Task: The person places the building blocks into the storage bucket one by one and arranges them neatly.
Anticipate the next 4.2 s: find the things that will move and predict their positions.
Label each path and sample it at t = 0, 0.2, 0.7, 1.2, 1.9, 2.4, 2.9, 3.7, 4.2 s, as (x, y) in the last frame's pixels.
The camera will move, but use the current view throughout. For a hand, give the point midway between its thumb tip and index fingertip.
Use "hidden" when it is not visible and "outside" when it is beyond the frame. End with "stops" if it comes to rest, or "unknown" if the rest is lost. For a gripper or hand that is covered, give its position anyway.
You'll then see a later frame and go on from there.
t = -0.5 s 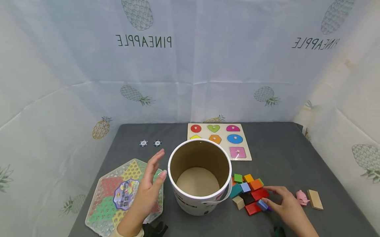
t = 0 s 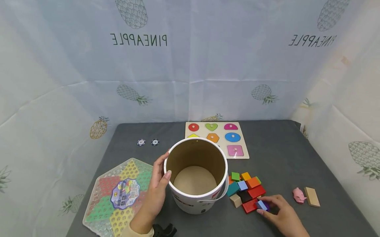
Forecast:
flat light blue block: (262, 205) (265, 206) (256, 183) (204, 170) hidden hidden hidden hidden hidden
orange rectangular block: (254, 182) (254, 182) (254, 182) (254, 182) (254, 182) (254, 182) (249, 181) (247, 182) (238, 156)
green rectangular block: (258, 180) (258, 180) (258, 180) (258, 180) (258, 180) (258, 180) (256, 185) (250, 190) (250, 190)
right hand: (260, 209) (261, 211) (253, 183) (203, 175) (252, 175) (254, 190) (251, 187) (249, 184) (242, 159)

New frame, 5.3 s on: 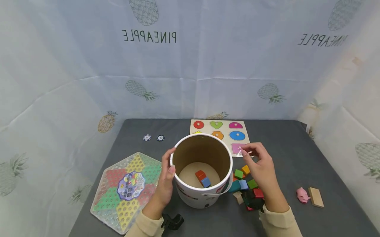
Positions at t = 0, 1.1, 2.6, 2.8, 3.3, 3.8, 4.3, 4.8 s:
red rectangular block: (258, 193) (258, 193) (258, 193) (258, 193) (261, 194) (263, 183) (238, 172) (205, 165)
right hand: (242, 152) (245, 175) (244, 169) (252, 184) (257, 196) (262, 175) (231, 171) (200, 171)

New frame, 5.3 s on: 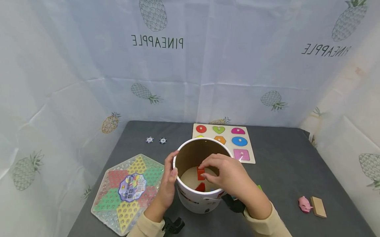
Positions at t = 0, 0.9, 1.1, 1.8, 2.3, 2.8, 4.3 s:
purple block: hidden (271, 212) (270, 214) (262, 177) (206, 173) hidden hidden
right hand: (201, 175) (264, 216) (265, 219) (260, 183) (203, 178) (207, 172) (258, 197)

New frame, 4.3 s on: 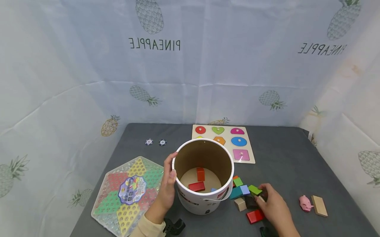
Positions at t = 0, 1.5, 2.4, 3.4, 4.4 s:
green rectangular block: (255, 190) (196, 176) (209, 188) stops
small natural wood cube: hidden hidden (260, 201) (247, 165) hidden
right hand: (259, 197) (198, 178) (259, 201) (247, 168) (218, 176)

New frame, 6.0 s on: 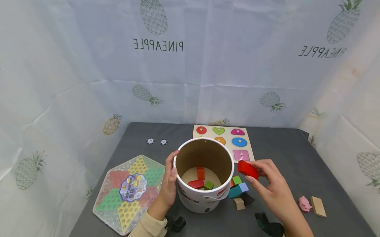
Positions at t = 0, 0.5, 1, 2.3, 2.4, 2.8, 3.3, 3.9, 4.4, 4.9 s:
red rectangular block: (248, 170) (202, 168) hidden hidden hidden hidden hidden (192, 186) stops
dark brown rectangular block: (248, 199) hidden hidden (253, 174) (252, 166) (209, 156) (212, 183) stops
right hand: (247, 173) (202, 172) (216, 166) (255, 179) (254, 172) (211, 164) (200, 172) (231, 169) (225, 182) (235, 185)

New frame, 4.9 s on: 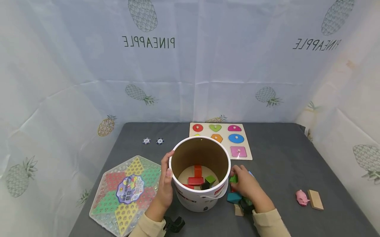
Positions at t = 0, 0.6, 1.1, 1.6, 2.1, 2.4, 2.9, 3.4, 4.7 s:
green cube: (234, 179) (221, 151) (202, 167) (192, 185) stops
light blue cube: (251, 174) (251, 174) (251, 174) (250, 179) (250, 181) (250, 179) (225, 154) (200, 165) (197, 188)
right hand: (233, 182) (219, 154) (199, 171) (230, 159) (246, 185) (248, 180) (225, 157) (199, 169) (239, 194)

